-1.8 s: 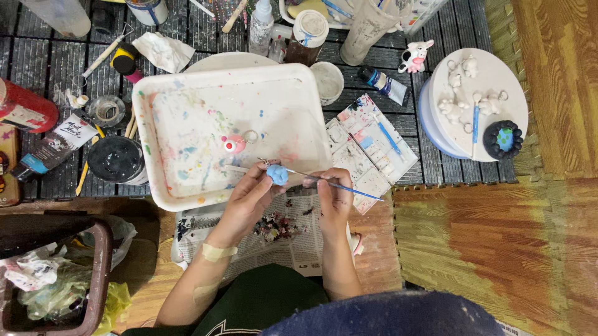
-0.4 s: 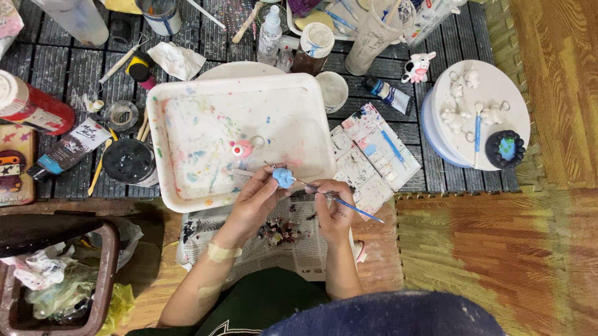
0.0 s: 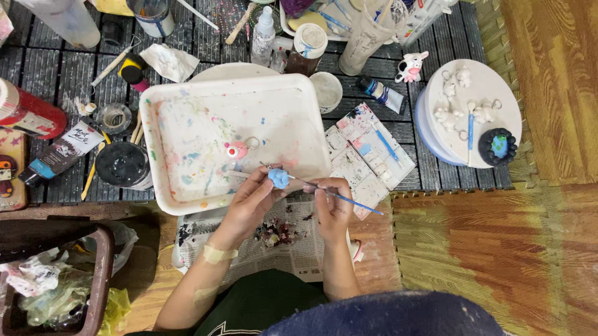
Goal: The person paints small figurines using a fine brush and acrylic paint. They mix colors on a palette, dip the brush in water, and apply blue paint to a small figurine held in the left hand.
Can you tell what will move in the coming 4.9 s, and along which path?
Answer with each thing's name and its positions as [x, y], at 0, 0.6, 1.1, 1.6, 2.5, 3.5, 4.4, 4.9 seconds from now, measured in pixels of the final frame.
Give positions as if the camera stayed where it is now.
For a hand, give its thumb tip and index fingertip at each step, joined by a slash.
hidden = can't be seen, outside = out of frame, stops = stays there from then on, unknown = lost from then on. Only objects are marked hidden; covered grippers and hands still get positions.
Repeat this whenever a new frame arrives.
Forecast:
fine blue-handled paintbrush: [338, 196] [337, 197] [353, 190] [329, 192] [339, 195] [337, 195] [336, 202] [336, 201]
left hand: [268, 182]/[279, 167] [268, 182]/[278, 163] [265, 181]/[276, 167] [269, 185]/[274, 171] [280, 195]/[275, 176] [264, 183]/[281, 174] [279, 193]/[281, 173] [280, 196]/[282, 175]
right hand: [319, 190]/[322, 186] [323, 194]/[324, 192] [341, 182]/[342, 182] [324, 188]/[323, 189] [331, 192]/[332, 193] [327, 191]/[329, 191] [323, 198]/[327, 195] [322, 197]/[326, 194]

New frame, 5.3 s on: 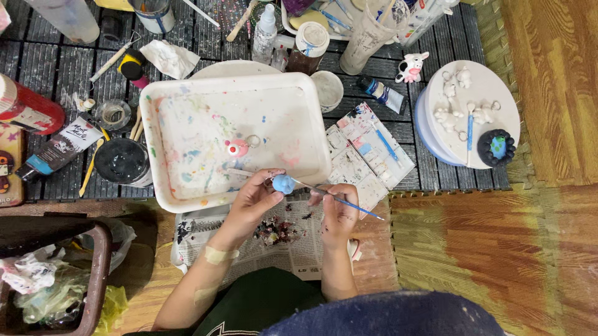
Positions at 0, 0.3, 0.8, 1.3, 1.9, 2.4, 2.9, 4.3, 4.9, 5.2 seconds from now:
small blue figurine keychain: [283, 184] [281, 182] [277, 179] [276, 178] [245, 174] [277, 178] [297, 179] [293, 167] [289, 175] [290, 178]
fine blue-handled paintbrush: [339, 200] [336, 201] [343, 203] [336, 204] [358, 197] [331, 220] [324, 211] [342, 192] [338, 198] [328, 199]
left hand: [281, 196]/[283, 174] [277, 193]/[279, 173] [269, 187]/[280, 172] [266, 182]/[282, 170] [230, 165]/[253, 174] [280, 190]/[280, 170] [300, 193]/[299, 177] [296, 178]/[296, 146] [287, 180]/[288, 152] [289, 184]/[288, 154]
right hand: [327, 195]/[331, 192] [323, 196]/[327, 193] [330, 198]/[336, 195] [323, 201]/[328, 196] [352, 193]/[354, 190] [306, 201]/[317, 201] [293, 197]/[321, 199] [323, 172]/[340, 177] [311, 186]/[330, 192] [301, 186]/[321, 194]

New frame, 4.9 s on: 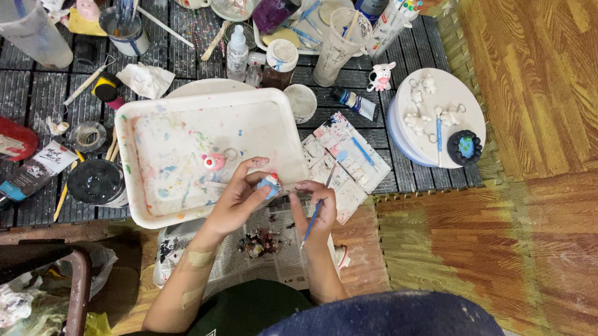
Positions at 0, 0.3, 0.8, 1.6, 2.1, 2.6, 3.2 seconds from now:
small blue figurine keychain: [269, 186] [270, 189] [267, 191] [266, 194] [265, 192] [270, 194] [270, 198]
fine blue-handled paintbrush: [319, 204] [309, 206] [303, 206] [296, 204] [301, 200] [305, 199] [310, 201]
left hand: [268, 191]/[267, 163] [270, 195]/[268, 166] [263, 196]/[266, 173] [265, 196]/[269, 175] [264, 199]/[266, 174] [271, 204]/[268, 176] [271, 206]/[271, 180]
right hand: [292, 195]/[311, 199] [282, 195]/[302, 202] [279, 194]/[297, 200] [277, 202]/[291, 201] [277, 199]/[294, 194] [279, 196]/[294, 189] [285, 201]/[303, 196]

